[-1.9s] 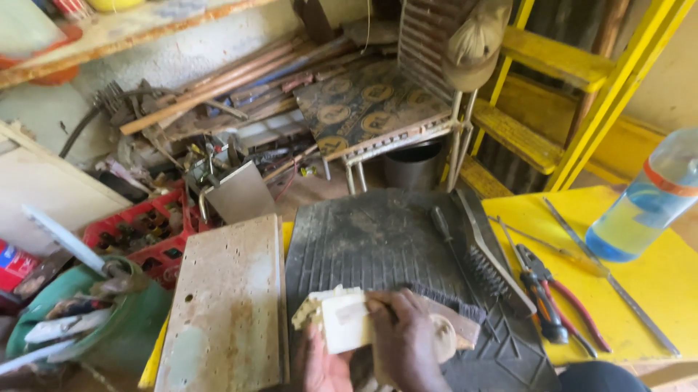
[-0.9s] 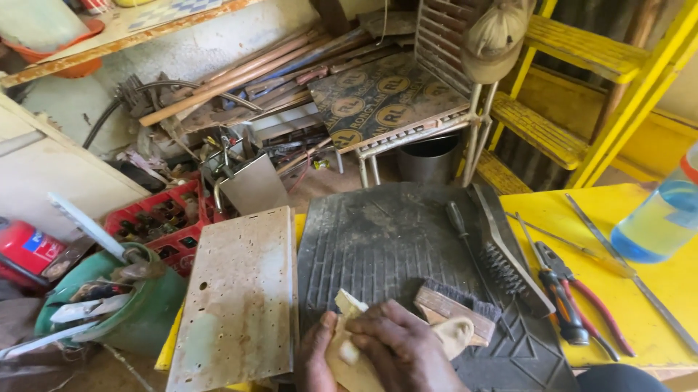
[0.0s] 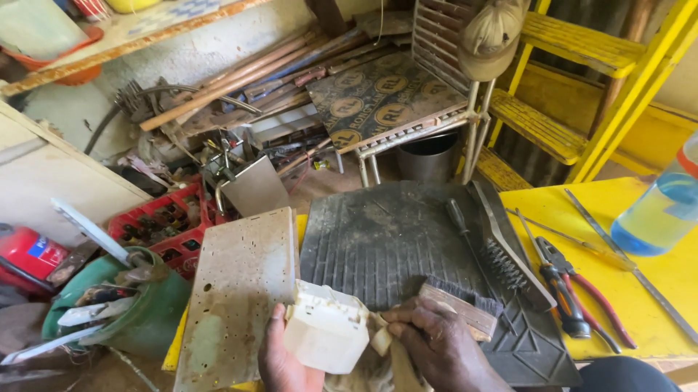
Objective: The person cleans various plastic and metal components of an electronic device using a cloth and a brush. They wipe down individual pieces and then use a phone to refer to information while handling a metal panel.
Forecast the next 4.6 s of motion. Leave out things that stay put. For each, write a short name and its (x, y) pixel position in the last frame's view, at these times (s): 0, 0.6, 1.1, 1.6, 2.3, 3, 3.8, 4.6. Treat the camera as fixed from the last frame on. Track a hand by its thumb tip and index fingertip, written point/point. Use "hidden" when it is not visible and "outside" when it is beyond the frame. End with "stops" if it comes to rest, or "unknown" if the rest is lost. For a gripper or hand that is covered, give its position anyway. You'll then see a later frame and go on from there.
cream hinged plastic box: (326, 329) (341, 343) (348, 311) (357, 293) (354, 294) (356, 300) (347, 314) (351, 305)
beige cloth: (387, 359) (440, 331) (385, 348) (442, 323) (434, 330) (443, 330) (390, 348) (446, 316)
left hand: (282, 310)/(300, 310) (313, 311)/(335, 313) (302, 310)/(336, 292) (328, 308)/(346, 289) (330, 311)/(358, 291) (319, 318)/(342, 295) (318, 315)/(332, 303) (349, 319)/(349, 307)
right hand: (394, 333)/(387, 326) (363, 345)/(353, 330) (391, 315)/(386, 305) (355, 305)/(358, 306) (358, 331)/(359, 325) (379, 320)/(378, 317) (393, 317)/(385, 315) (379, 302)/(381, 311)

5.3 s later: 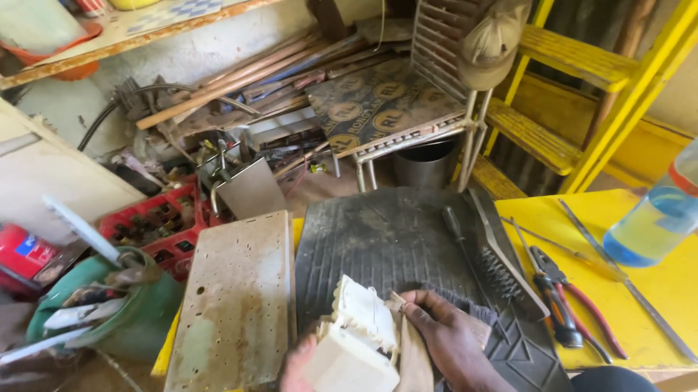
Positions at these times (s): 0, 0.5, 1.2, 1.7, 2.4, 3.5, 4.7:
cream hinged plastic box: (354, 340) (363, 333) (364, 325) (363, 349) (367, 349) (357, 339) (335, 323)
beige cloth: (410, 354) (407, 353) (437, 358) (384, 365) (381, 356) (403, 353) (411, 343)
left hand: (309, 338)/(326, 325) (317, 324)/(349, 323) (330, 313)/(347, 325) (343, 324)/(360, 321) (349, 338)/(341, 324) (324, 336)/(336, 325) (309, 329)/(316, 331)
right hand: (405, 306)/(397, 308) (404, 299)/(397, 295) (359, 338)/(356, 332) (369, 316)/(373, 313) (356, 321)/(362, 334) (403, 297)/(398, 301) (340, 378)/(344, 331)

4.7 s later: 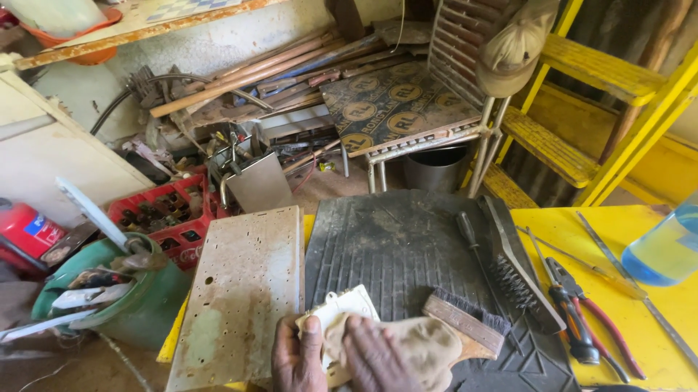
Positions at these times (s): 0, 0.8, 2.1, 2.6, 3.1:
cream hinged plastic box: (341, 321) (363, 342) (350, 317) (340, 316) (337, 305)
beige cloth: (420, 346) (407, 348) (401, 344) (386, 323) (371, 321)
left hand: (315, 326)/(321, 329) (381, 361)/(356, 307) (370, 343)/(356, 300) (353, 330)/(342, 299) (344, 333)/(333, 300)
right hand: (346, 377)/(352, 330) (410, 331)/(398, 307) (407, 325)/(405, 311) (352, 365)/(348, 345) (326, 329)/(320, 361)

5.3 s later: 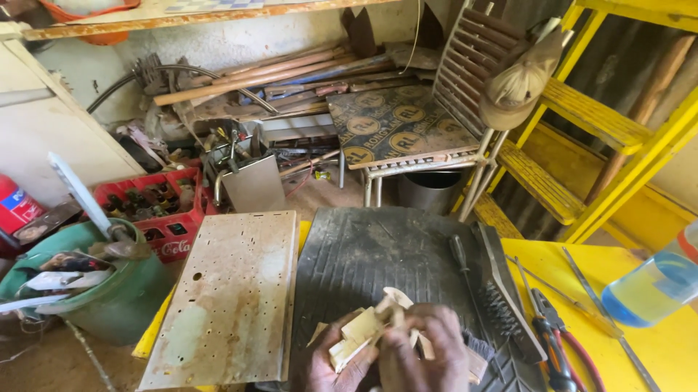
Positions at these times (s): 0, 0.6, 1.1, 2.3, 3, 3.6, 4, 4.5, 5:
cream hinged plastic box: (356, 338) (355, 343) (366, 355) (353, 336) (347, 337) (356, 334) (363, 337) (375, 336) (347, 344)
beige cloth: (399, 327) (391, 358) (400, 354) (400, 350) (401, 348) (418, 364) (422, 357) (420, 345) (396, 357)
left hand: (377, 352)/(365, 318) (376, 353)/(363, 320) (393, 356)/(366, 326) (383, 364)/(374, 327) (386, 352)/(382, 332) (377, 374)/(377, 338) (397, 380)/(396, 350) (412, 380)/(414, 364) (347, 334)/(357, 332)
right hand: (387, 332)/(399, 329) (398, 327)/(392, 317) (403, 320)/(386, 324) (412, 328)/(400, 312) (408, 323)/(400, 318) (420, 319)/(401, 317) (414, 328)/(407, 326) (416, 324)/(406, 321) (408, 330)/(406, 328)

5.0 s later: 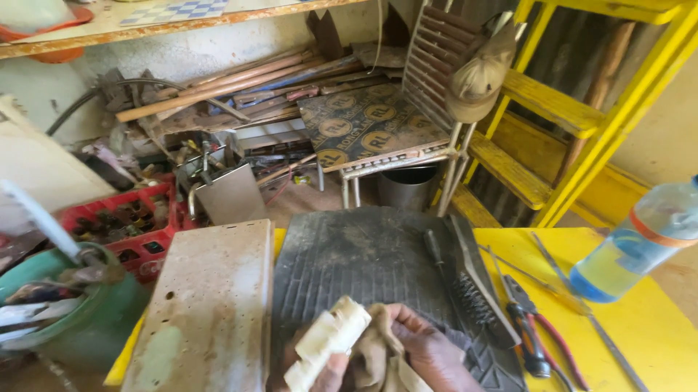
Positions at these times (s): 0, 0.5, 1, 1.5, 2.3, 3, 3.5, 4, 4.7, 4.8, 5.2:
cream hinged plastic box: (329, 343) (338, 339) (334, 346) (335, 340) (297, 337) (314, 341) (297, 333) (282, 330) (286, 331) (282, 330) (324, 332)
beige cloth: (380, 351) (364, 339) (355, 345) (393, 374) (380, 362) (399, 346) (365, 366) (381, 346) (365, 376) (354, 369) (375, 375)
left hand: (328, 333)/(339, 329) (307, 335)/(342, 305) (301, 363)/(332, 310) (281, 349)/(326, 316) (228, 338)/(303, 316) (247, 338)/(303, 299) (221, 342)/(280, 308) (206, 338)/(269, 298) (198, 345)/(263, 299) (196, 343)/(255, 302) (386, 367)/(338, 298)
right hand: (390, 323)/(388, 321) (363, 327)/(370, 326) (349, 323)/(350, 329) (293, 349)/(335, 387) (324, 381)/(330, 390) (324, 356)/(329, 350) (368, 321)/(365, 314) (335, 329)/(319, 327) (335, 355)/(334, 351) (367, 323)/(366, 315) (377, 322)/(374, 322)

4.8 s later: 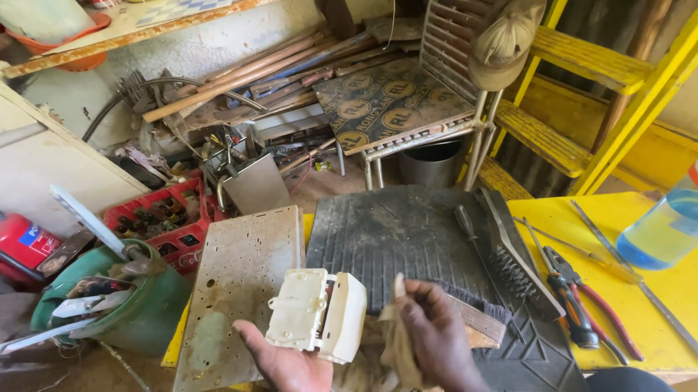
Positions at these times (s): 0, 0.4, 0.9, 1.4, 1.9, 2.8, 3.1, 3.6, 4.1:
cream hinged plastic box: (317, 314) (359, 314) (369, 314) (376, 322) (337, 327) (349, 326) (358, 331) (354, 343) (352, 347)
beige cloth: (390, 348) (412, 354) (397, 367) (414, 362) (406, 369) (425, 349) (419, 337) (410, 362) (448, 304)
left hand: (238, 330)/(289, 289) (423, 346)/(370, 281) (327, 322)/(286, 284) (389, 374)/(335, 273) (292, 350)/(334, 278) (337, 371)/(367, 295) (345, 372)/(366, 292) (324, 370)/(350, 287) (322, 355)/(347, 291)
right hand: (400, 304)/(398, 296) (411, 302)/(407, 302) (412, 306)/(414, 300) (405, 313)/(409, 302) (392, 338)/(398, 338) (360, 372)/(357, 366) (383, 377)/(369, 364) (397, 355)/(392, 356) (469, 279)/(465, 275)

